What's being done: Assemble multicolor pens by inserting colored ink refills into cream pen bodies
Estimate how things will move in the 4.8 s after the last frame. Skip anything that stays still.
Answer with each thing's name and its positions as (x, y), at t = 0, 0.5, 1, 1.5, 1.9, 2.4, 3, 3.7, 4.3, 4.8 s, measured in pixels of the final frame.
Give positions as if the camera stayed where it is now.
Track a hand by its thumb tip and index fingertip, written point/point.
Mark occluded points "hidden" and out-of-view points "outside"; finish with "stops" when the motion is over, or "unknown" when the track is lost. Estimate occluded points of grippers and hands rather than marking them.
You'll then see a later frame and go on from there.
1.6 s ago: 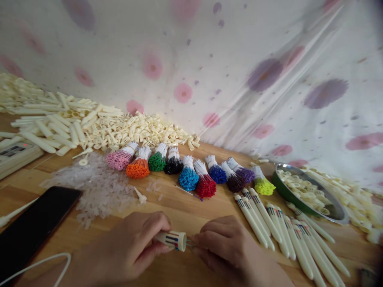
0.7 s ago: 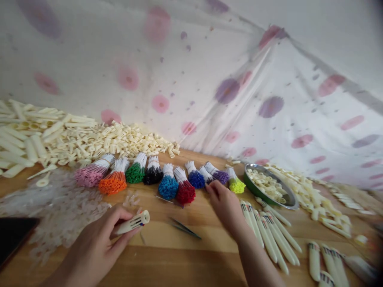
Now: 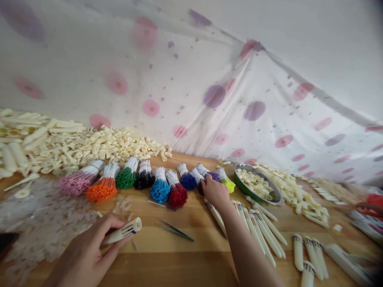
cream multicolor pen body: (124, 232) (123, 233) (125, 229) (127, 232) (129, 235) (131, 239) (134, 244) (125, 231) (129, 234) (130, 237)
teal tweezers: (178, 231) (178, 231) (178, 231) (178, 231) (178, 231) (178, 231) (176, 220) (173, 211) (164, 230) (162, 233)
dark brown ink refill: hidden (205, 183) (185, 212) (165, 230) (159, 234) (155, 238) (153, 245) (145, 227) (147, 231) (149, 235)
left hand: (122, 235)/(122, 232) (124, 236)/(122, 232) (120, 233)/(124, 227) (121, 232)/(129, 227) (123, 235)/(131, 229) (126, 237)/(134, 232) (133, 242)/(136, 239) (122, 234)/(125, 227) (126, 238)/(131, 232) (128, 240)/(132, 234)
right hand: (201, 182)/(205, 180) (201, 186)/(201, 185) (203, 213)/(205, 224) (187, 227)/(194, 242) (180, 232)/(186, 246) (174, 238)/(181, 252) (153, 258)/(159, 241) (177, 216)/(175, 215) (165, 232)/(160, 230) (165, 234)/(159, 236)

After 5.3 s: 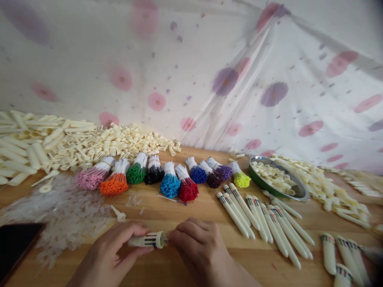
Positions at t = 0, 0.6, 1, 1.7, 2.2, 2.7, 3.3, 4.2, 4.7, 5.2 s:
cream multicolor pen body: (147, 241) (138, 229) (138, 227) (136, 223) (136, 226) (136, 227) (144, 237) (144, 238) (150, 249) (143, 236)
teal tweezers: (168, 238) (180, 214) (189, 221) (189, 221) (189, 221) (189, 221) (189, 221) (189, 221) (189, 221) (182, 218)
purple ink refill: hidden hidden hidden (232, 170) (235, 178) (175, 229) (171, 239) (169, 243) (166, 252) (157, 236)
left hand: (145, 244)/(147, 238) (136, 232)/(137, 225) unknown
right hand: (178, 238)/(166, 243) (182, 219)/(184, 220) (233, 166)/(236, 167) (227, 171)/(225, 169) (251, 180)/(253, 188) (201, 228)/(202, 239) (194, 240)/(196, 249) (188, 246)/(184, 250) (165, 286)/(169, 260) (182, 221)/(183, 220)

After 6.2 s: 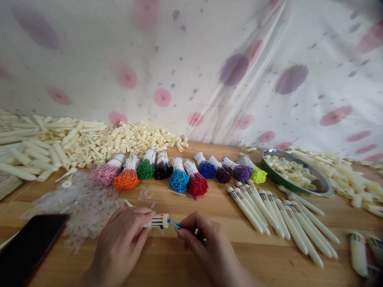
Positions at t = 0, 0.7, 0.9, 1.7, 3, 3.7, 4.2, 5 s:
cream multicolor pen body: (153, 221) (160, 230) (162, 232) (151, 222) (162, 238) stops
teal tweezers: (181, 228) (180, 232) (181, 233) (194, 210) (179, 243) (181, 241) stops
left hand: (146, 220)/(154, 218) (154, 229)/(162, 225) (153, 231)/(164, 226) (151, 222)/(151, 222) (168, 238)/(162, 237) stops
right hand: (180, 229)/(179, 234) (190, 234)/(185, 244) (190, 235)/(184, 244) (194, 210)/(193, 213) (191, 243)/(184, 253) (191, 241)/(187, 250) stops

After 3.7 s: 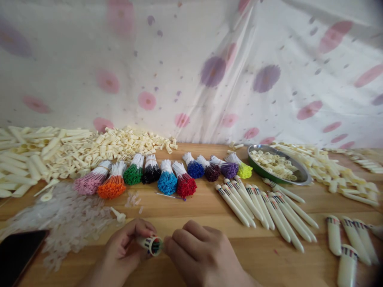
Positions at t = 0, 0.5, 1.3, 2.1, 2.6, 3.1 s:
cream multicolor pen body: (150, 243) (150, 243) (150, 243) (150, 244) (152, 241) (139, 225)
teal tweezers: (160, 246) (162, 244) (162, 245) (161, 246) (164, 244) (190, 214)
left hand: (152, 243)/(148, 243) (153, 244)/(149, 242) (152, 243)/(146, 243) (152, 245)/(147, 246) (155, 242)/(149, 243) (147, 225)/(138, 227)
right hand: (172, 244)/(169, 253) (175, 246)/(171, 253) (173, 245)/(169, 253) (175, 245)/(174, 256) (176, 243)/(173, 255) (191, 211)/(188, 212)

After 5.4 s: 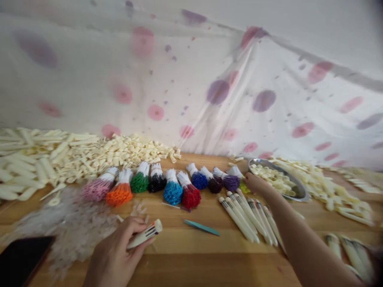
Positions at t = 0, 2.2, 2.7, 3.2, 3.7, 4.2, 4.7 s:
cream multicolor pen body: (145, 234) hidden (146, 236) (149, 236) (154, 243) (160, 255) (159, 252)
yellow ink refill: hidden hidden (253, 187) (188, 226) (186, 239) (181, 253) (178, 250)
right hand: (238, 180)/(239, 178) (244, 184)/(247, 178) (259, 190)/(260, 194) (215, 227)/(211, 233) (209, 236)/(207, 245) (192, 257)/(188, 268) (187, 236)/(189, 220)

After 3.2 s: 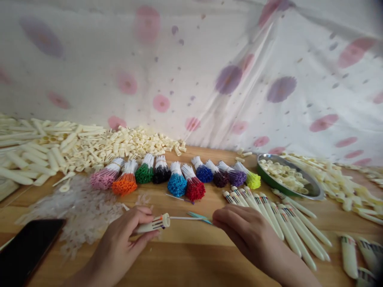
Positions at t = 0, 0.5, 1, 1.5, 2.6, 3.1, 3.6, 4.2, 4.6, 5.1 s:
cream multicolor pen body: (153, 225) (157, 232) (163, 243) (162, 241) (160, 234) (161, 236) (163, 243) stops
teal tweezers: (202, 218) (202, 218) (202, 218) (202, 218) (195, 228) (189, 228) (189, 233) (189, 236) (190, 238) (187, 242)
yellow ink refill: (191, 218) (189, 230) (183, 244) (181, 240) (174, 224) (172, 232) (175, 237) (177, 239) hidden hidden
left hand: (155, 227)/(153, 223) (160, 235)/(157, 231) (167, 248)/(164, 241) (161, 247)/(161, 241) (163, 241)/(159, 236) (165, 243)/(161, 239) (163, 250)/(165, 242) (165, 250)/(165, 243) (165, 247)/(165, 241) (159, 243)/(165, 242)
right hand: (219, 221)/(215, 227) (214, 229)/(210, 238) (195, 249)/(190, 258) (191, 228)/(193, 212) (194, 229)/(191, 229) (190, 228)/(189, 233) (197, 234)/(189, 234) (199, 237)/(191, 243) (197, 236)/(196, 250) (206, 252)/(188, 243)

